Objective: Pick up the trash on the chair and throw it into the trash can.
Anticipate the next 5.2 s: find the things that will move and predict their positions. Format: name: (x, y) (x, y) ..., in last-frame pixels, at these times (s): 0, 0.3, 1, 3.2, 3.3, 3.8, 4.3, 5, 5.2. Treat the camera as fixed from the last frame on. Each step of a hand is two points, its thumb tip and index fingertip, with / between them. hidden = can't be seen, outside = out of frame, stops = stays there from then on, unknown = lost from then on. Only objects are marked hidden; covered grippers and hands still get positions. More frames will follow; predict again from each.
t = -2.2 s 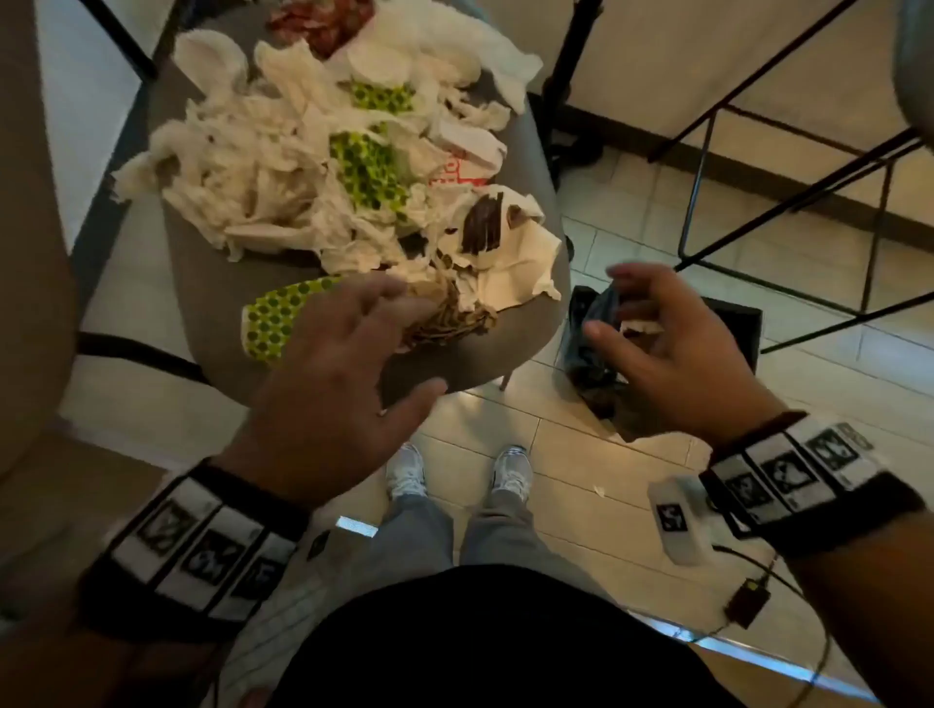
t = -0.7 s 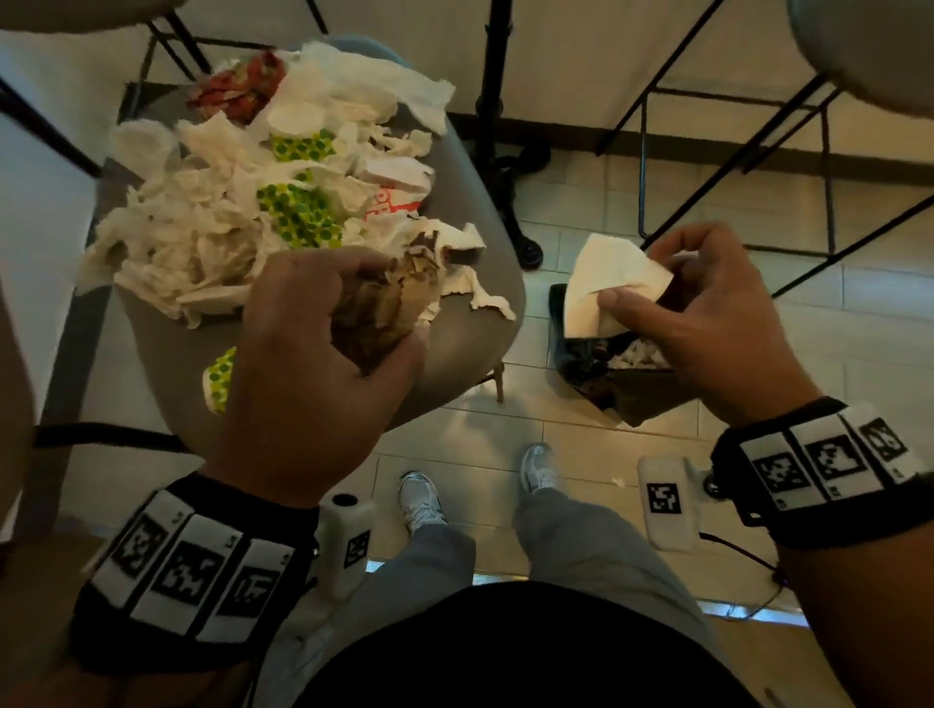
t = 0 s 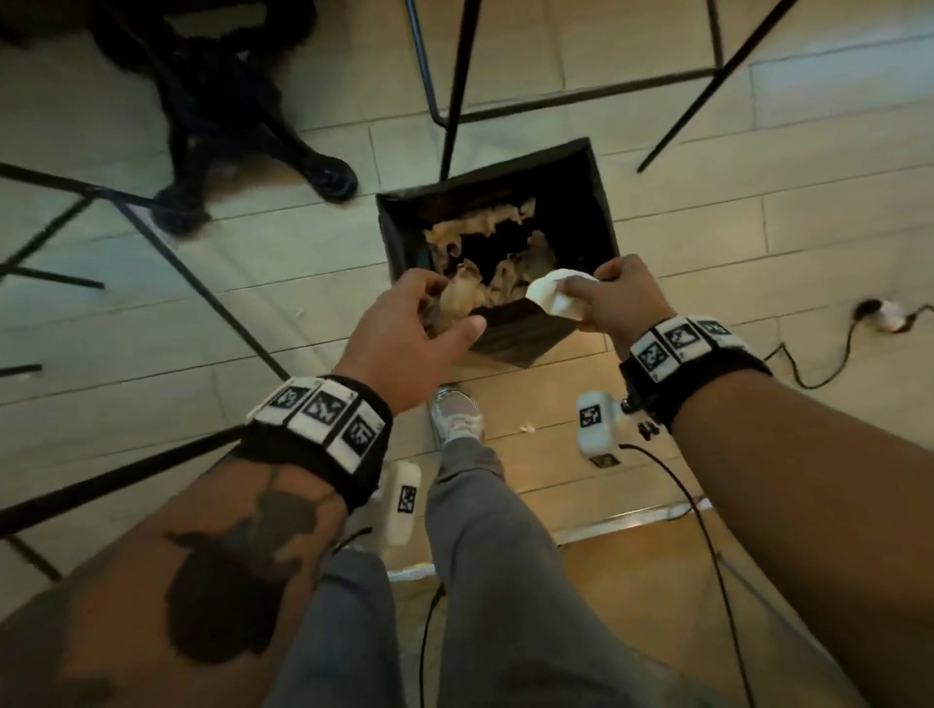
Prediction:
crumpled brown paper: (460, 293) (455, 275) hidden hidden hidden hidden hidden hidden hidden
folded white paper piece: (558, 292) (527, 273) hidden hidden hidden hidden hidden hidden hidden
flattened green dotted paper cup: outside outside outside outside (248, 332) (465, 276) (456, 276) stops
brown and white wrapper: outside outside outside (266, 369) (520, 322) (561, 273) hidden hidden hidden
left hand: (484, 316)/(454, 289) (473, 274)/(441, 272) (307, 577)/(317, 515) unknown
right hand: (556, 279)/(594, 280) (535, 253)/(563, 267) (489, 407)/(503, 408) (238, 424)/(178, 333) (530, 331)/(537, 292) (572, 281)/(581, 288) (520, 298)/(517, 308) outside unknown

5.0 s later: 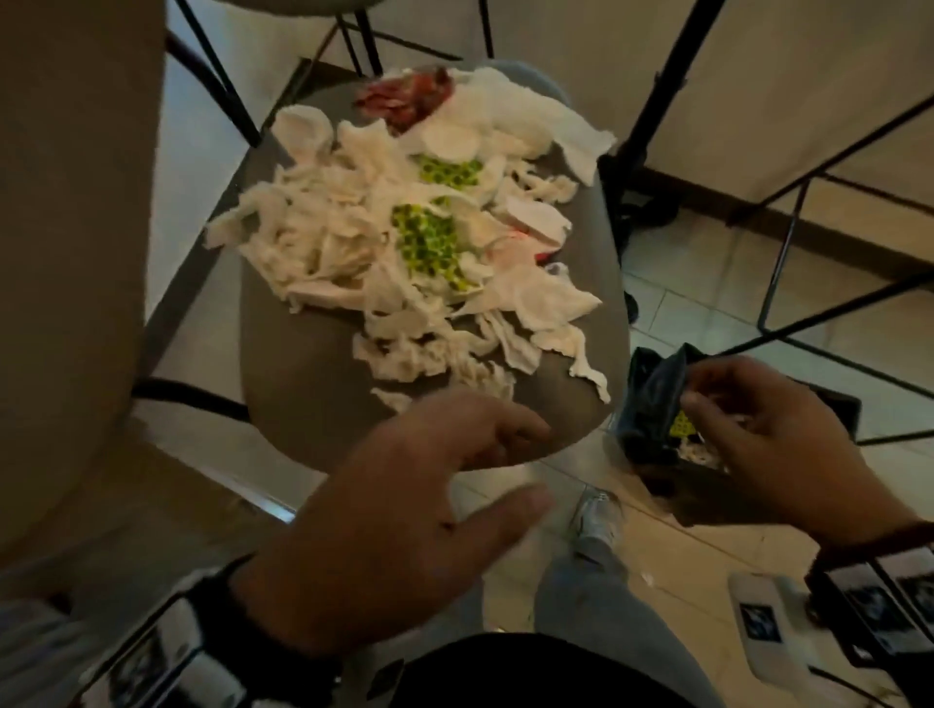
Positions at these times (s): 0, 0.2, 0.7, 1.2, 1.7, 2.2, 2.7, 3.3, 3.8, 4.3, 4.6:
clump of shredded white tissue: (430, 350) (430, 350) (452, 327) (428, 298) (428, 312) (843, 362) (858, 449) (762, 424) (762, 424) hidden hidden
white tissue piece: (537, 296) (537, 296) (513, 272) (529, 218) (565, 228) outside (898, 462) (778, 451) hidden hidden hidden
left hand: (559, 496)/(557, 435) (414, 407)/(382, 322) (420, 336)/(421, 301) (390, 269)/(389, 260) (385, 275)/(381, 270) (812, 325)/(816, 314) (851, 433)/(855, 432) (758, 436)/(737, 389) (809, 437)/(790, 394) (496, 418)/(495, 362) (401, 370)/(350, 287)
right hand: (682, 402)/(676, 381) (589, 330)/(591, 278) (525, 303)/(512, 296) (536, 240)/(526, 231) (582, 256)/(577, 247) outside (896, 465)/(903, 465) (775, 456)/(792, 451) (797, 475)/(792, 472) (634, 331)/(625, 300) (507, 279)/(509, 162)

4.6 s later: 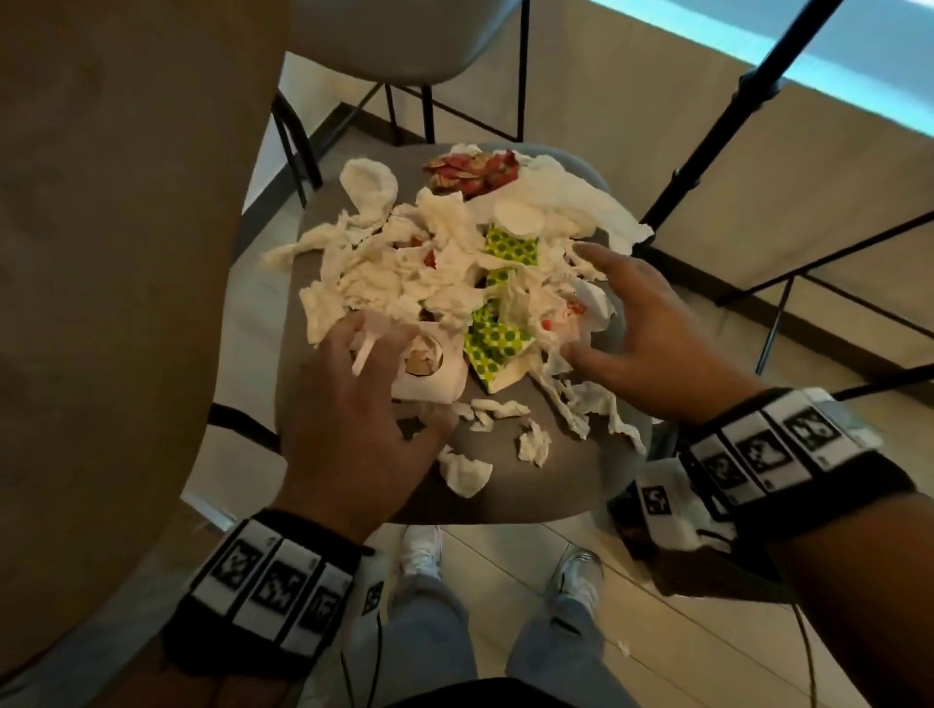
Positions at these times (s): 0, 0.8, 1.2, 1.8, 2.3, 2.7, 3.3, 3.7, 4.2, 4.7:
white cardboard holder with tissue: (423, 362) (446, 333) (477, 333) outside (806, 492) (738, 486) hidden hidden hidden hidden
white wrapper with red print: (572, 309) (584, 297) (600, 301) outside (797, 540) (709, 527) stops
small white tissue scrap: (464, 472) (464, 472) (464, 472) (464, 472) (464, 472) (464, 472) (464, 472) (464, 472) (509, 404) (502, 392)
twisted white tissue strip: (601, 406) (601, 406) (601, 406) (601, 406) (601, 406) (601, 406) (601, 406) (601, 406) (621, 390) (647, 370)
left hand: (454, 420)/(416, 336) (441, 380)/(427, 343) (466, 387)/(458, 354) outside (793, 502)/(785, 496) (737, 522)/(729, 467) outside/(929, 475) (549, 536)/(545, 463) (529, 459)/(545, 415) (520, 429)/(522, 421)
right hand: (561, 348)/(575, 246) (584, 328)/(600, 260) (606, 333)/(623, 259) outside (835, 545)/(860, 538) (775, 530)/(812, 538) (809, 507)/(811, 499) (666, 472)/(663, 398) (542, 410)/(529, 382) (632, 375)/(632, 363)

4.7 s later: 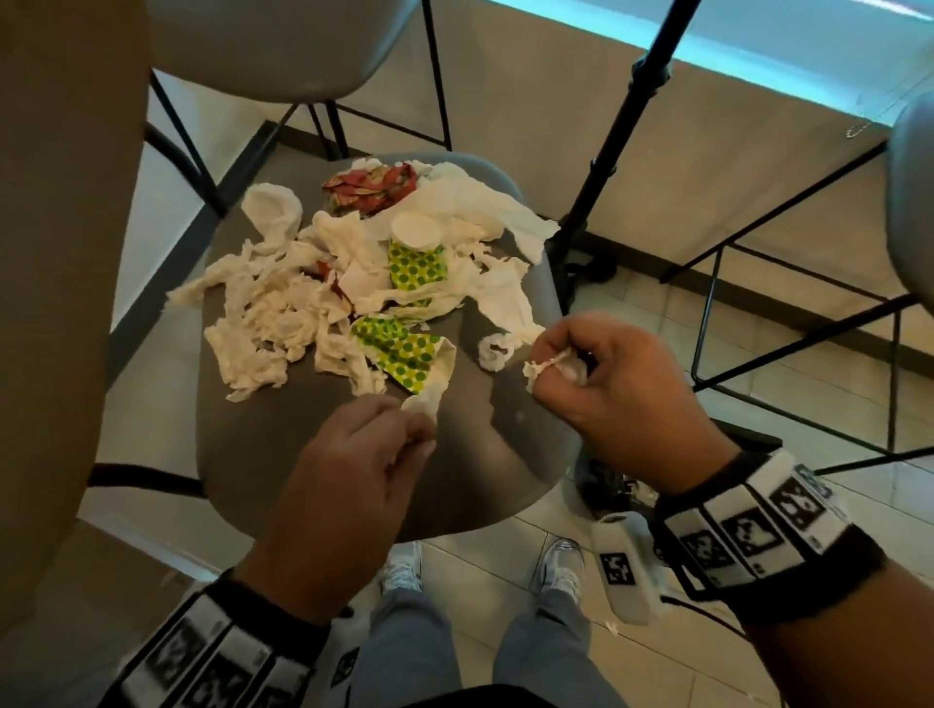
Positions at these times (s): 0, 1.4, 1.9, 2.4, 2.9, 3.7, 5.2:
small white tissue scrap: (422, 404) (665, 460) hidden hidden hidden hidden hidden
twisted white tissue strip: (552, 366) (714, 497) hidden hidden hidden hidden hidden
crumpled white tissue wad: (314, 277) (314, 277) (314, 277) (314, 277) (314, 277) (363, 281) (327, 213)
large white napkin: (479, 207) (479, 207) (479, 207) (479, 207) (479, 207) (450, 220) (494, 161)
left hand: (428, 443)/(433, 434) (682, 473)/(680, 471) (720, 489)/(697, 448) (716, 461)/(710, 429) (338, 294)/(301, 246) (385, 286)/(367, 252) (347, 182)/(343, 179)
right hand: (530, 375)/(528, 363) (719, 501)/(722, 504) (720, 496)/(726, 487) (674, 409)/(671, 395) (458, 222)/(448, 136) (475, 197)/(468, 209) (511, 120)/(528, 145)

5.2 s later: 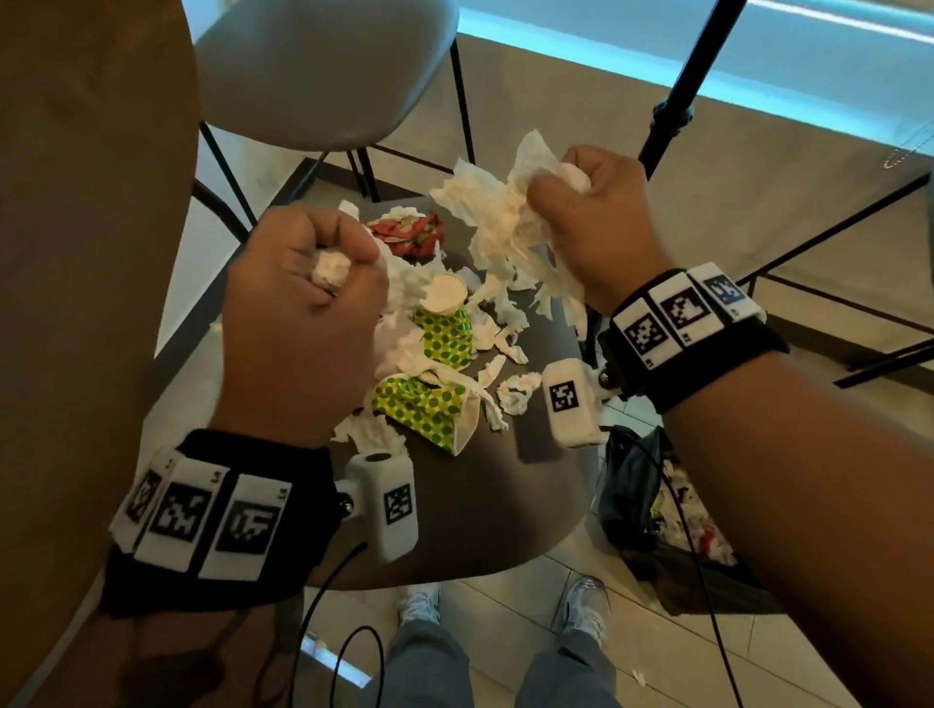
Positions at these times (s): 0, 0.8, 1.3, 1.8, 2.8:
crumpled white tissue wad: (350, 266) (346, 202) (706, 414) (858, 504) (704, 503)
large white napkin: (511, 212) (549, 190) outside (909, 582) (725, 514)
left hand: (366, 246)/(362, 244) (381, 161)/(359, 151) unknown
right hand: (525, 178)/(542, 201) (589, 151)/(610, 179) outside outside unknown

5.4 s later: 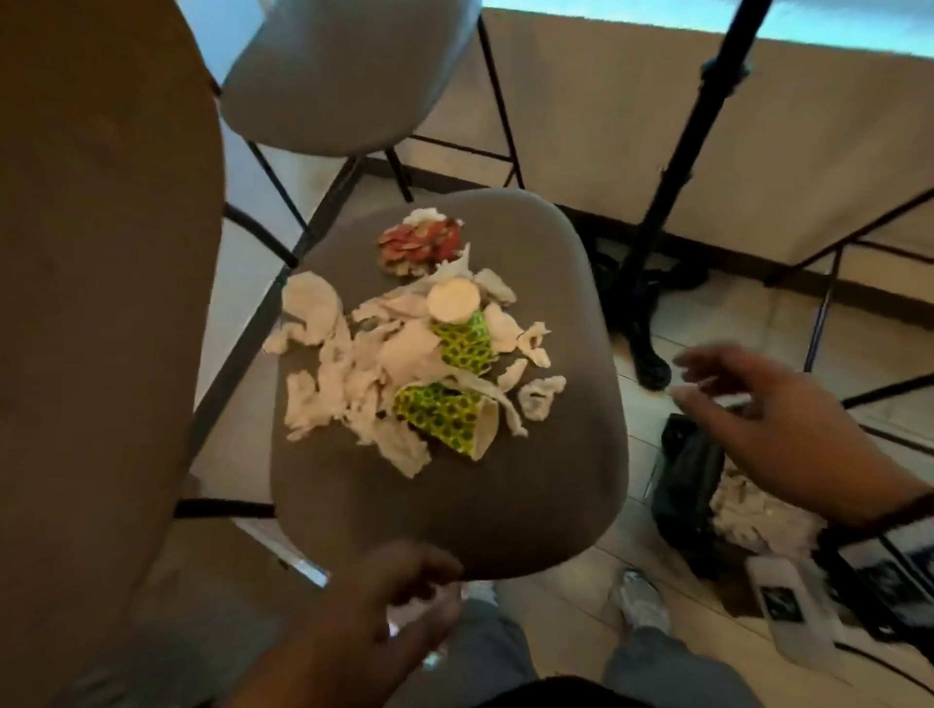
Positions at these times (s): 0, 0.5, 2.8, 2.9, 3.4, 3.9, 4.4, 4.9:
bunch of white tissues: (324, 343) (324, 343) outside outside (823, 499) (861, 488) hidden hidden
twisted white tissue scraps: (539, 394) hidden outside outside (854, 543) hidden hidden hidden
left hand: (461, 616)/(463, 576) (429, 463)/(366, 349) outside outside (842, 515)/(817, 472) (823, 547)/(810, 522) (584, 571)/(589, 532) (435, 538)/(412, 460)
right hand: (671, 397)/(668, 360) (459, 429)/(497, 307) outside outside (872, 547)/(875, 551) (843, 594)/(839, 590) (689, 496)/(675, 473) (433, 483)/(404, 406)

